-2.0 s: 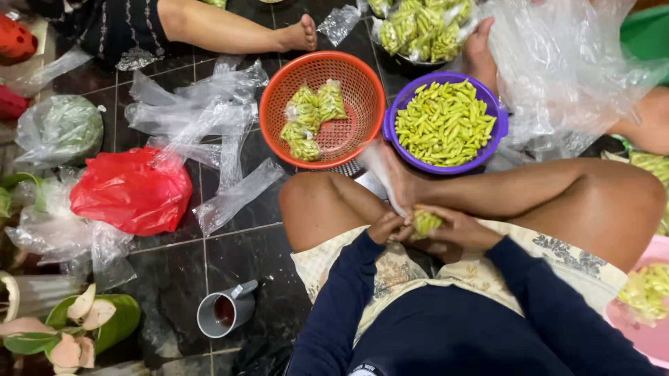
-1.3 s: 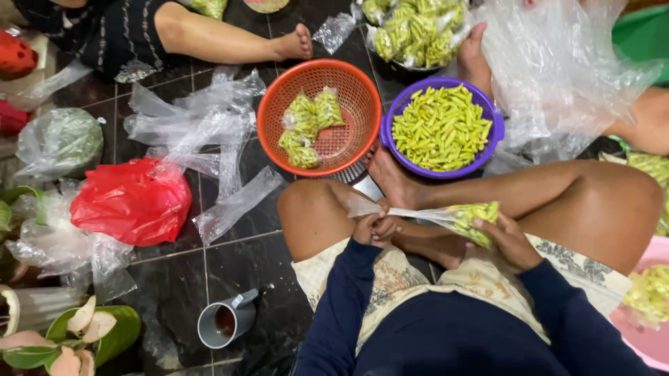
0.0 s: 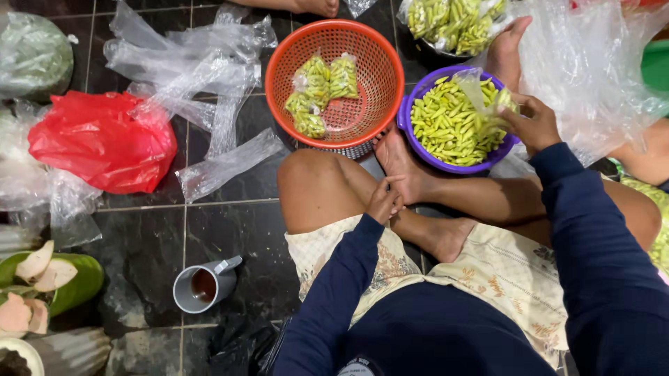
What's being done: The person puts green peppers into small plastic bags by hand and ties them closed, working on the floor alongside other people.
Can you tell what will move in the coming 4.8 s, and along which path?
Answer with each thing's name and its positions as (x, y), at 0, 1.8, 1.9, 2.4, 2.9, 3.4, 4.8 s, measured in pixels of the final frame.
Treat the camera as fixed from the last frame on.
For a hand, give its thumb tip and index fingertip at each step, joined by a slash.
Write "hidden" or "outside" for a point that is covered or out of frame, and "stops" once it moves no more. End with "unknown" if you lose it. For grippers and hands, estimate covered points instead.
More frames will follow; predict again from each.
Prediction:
left hand: (398, 190)/(403, 178) (409, 200)/(420, 193) (408, 202)/(419, 194) (409, 204)/(419, 197) (406, 205)/(415, 198) (406, 210)/(416, 202) (422, 213)/(427, 206)

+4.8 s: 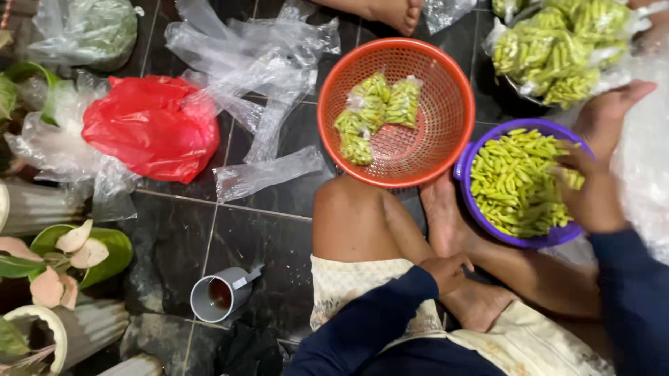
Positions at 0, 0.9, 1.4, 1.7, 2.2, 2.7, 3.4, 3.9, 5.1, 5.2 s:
small clear bag of green peppers: (403, 102) (382, 151) (462, 236) (518, 335) (470, 291) (467, 298) (485, 302) (471, 295) (573, 315) (610, 309)
left hand: (461, 274)/(469, 267) (462, 271)/(461, 266) (451, 263)/(459, 264) (448, 267)/(457, 264) (448, 279)/(459, 266) (455, 285)/(461, 279) (460, 287)/(470, 272) (447, 279)/(455, 286) (416, 243)/(416, 240) (422, 254)/(438, 236)
right hand: (553, 170)/(558, 147) (383, 134)/(391, 132) (497, 232)/(480, 217) (501, 303)/(483, 291) (459, 290)/(458, 275) (468, 284)/(469, 273) (515, 276)/(502, 262) (477, 282)/(477, 252) (598, 334)/(596, 305) (640, 320)/(630, 289)

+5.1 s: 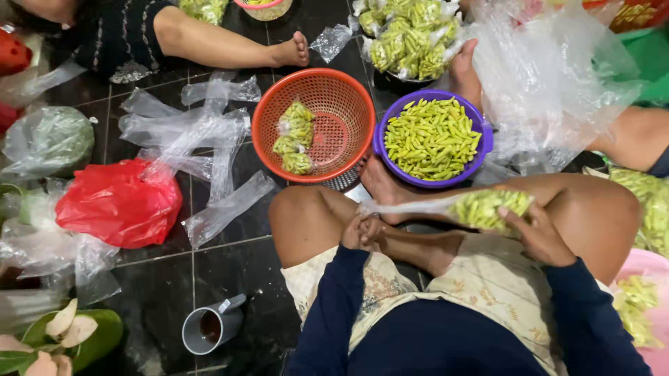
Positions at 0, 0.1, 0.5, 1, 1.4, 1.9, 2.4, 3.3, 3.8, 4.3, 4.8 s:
small clear bag of green peppers: (486, 208) (498, 186) (470, 153) (466, 150) (481, 109) (453, 110) (457, 104) (442, 115) (444, 129) (443, 118) (442, 113)
left hand: (366, 214)/(366, 211) (370, 217)/(379, 199) (399, 234)/(412, 226) (401, 235)/(411, 232) (404, 238)/(412, 233) (405, 239)/(412, 234) stops
right hand: (501, 210)/(497, 193) (518, 184)/(511, 169) (473, 157)/(495, 143) (488, 134)/(487, 131) (503, 78)/(503, 78) (481, 58)/(484, 60) (521, 16)/(515, 25) (440, 115)/(450, 101) (441, 118)/(449, 116) (430, 125)/(449, 107) (445, 113)/(449, 100)

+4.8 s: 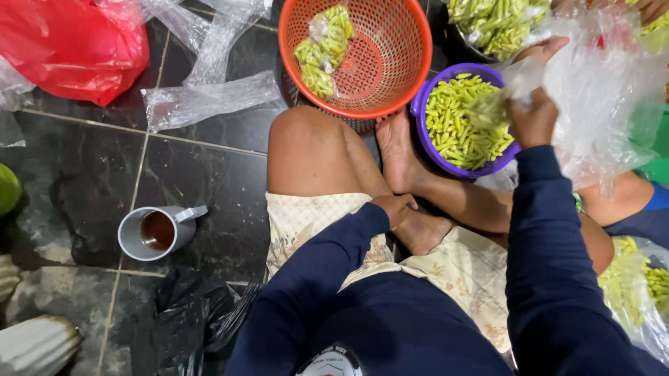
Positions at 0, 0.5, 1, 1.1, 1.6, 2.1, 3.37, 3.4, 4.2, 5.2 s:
small clear bag of green peppers: (504, 96) (516, 97) (596, 94) (606, 100) hidden hidden hidden hidden hidden hidden
small clear bag of green peppers: (309, 53) (309, 53) (309, 53) (309, 53) (309, 53) (309, 53) (424, 207) (425, 206) (413, 223) (454, 206)
left hand: (407, 208)/(413, 207) (408, 209)/(414, 206) (406, 209)/(411, 208) (405, 209)/(411, 207) (408, 207)/(414, 207) (420, 208)/(415, 212) (409, 215)/(408, 211) (408, 215)/(406, 210) (424, 227)/(415, 234) (417, 204)/(419, 198)
right hand: (508, 97)/(518, 86) (521, 100)/(538, 80) (612, 99)/(624, 100) (624, 99)/(625, 104) (581, 74)/(556, 95) (350, 77)/(344, 68) (420, 203)/(416, 193) (414, 202)/(413, 192) (459, 158)/(463, 131) (442, 218)/(447, 198)

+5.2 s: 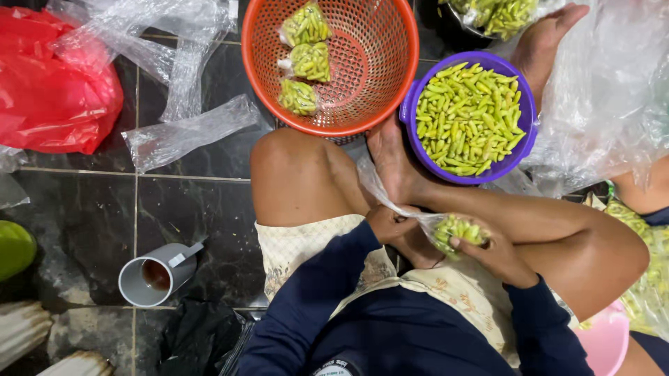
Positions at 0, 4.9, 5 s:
left hand: (421, 221)/(424, 212) (420, 235)/(421, 230) (429, 242)/(422, 238)
right hand: (445, 243)/(452, 216) outside (643, 119)/outside

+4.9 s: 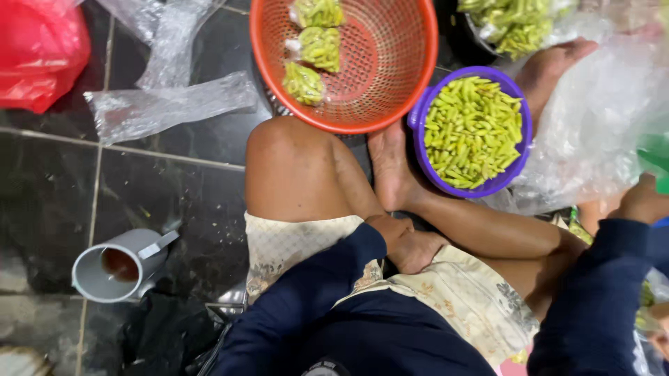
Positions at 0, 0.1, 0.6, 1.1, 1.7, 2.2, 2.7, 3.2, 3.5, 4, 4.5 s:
small clear bag of green peppers: (303, 84) (303, 84) (303, 84) (346, 104) (431, 247) (410, 227) (414, 234) (433, 252) (422, 262) (410, 262) (429, 256)
left hand: (409, 237)/(409, 232) (416, 245)/(408, 239) (413, 234)/(405, 236) (407, 239)/(405, 238) (411, 243)/(410, 230) (408, 234)/(404, 222) (399, 233)/(393, 227) (415, 238)/(416, 230) (411, 239)/(401, 242) (403, 249)/(412, 232) (412, 248)/(409, 241)
right hand: (642, 166)/(651, 169) (619, 149)/(657, 159) (337, 98)/(336, 68) (360, 114)/(364, 90) (439, 245)/(439, 239) (411, 227)/(414, 208) (417, 234)/(419, 213) (464, 240)/(464, 223) (450, 243)/(454, 212) (410, 259)/(416, 241) (447, 283)/(436, 287)

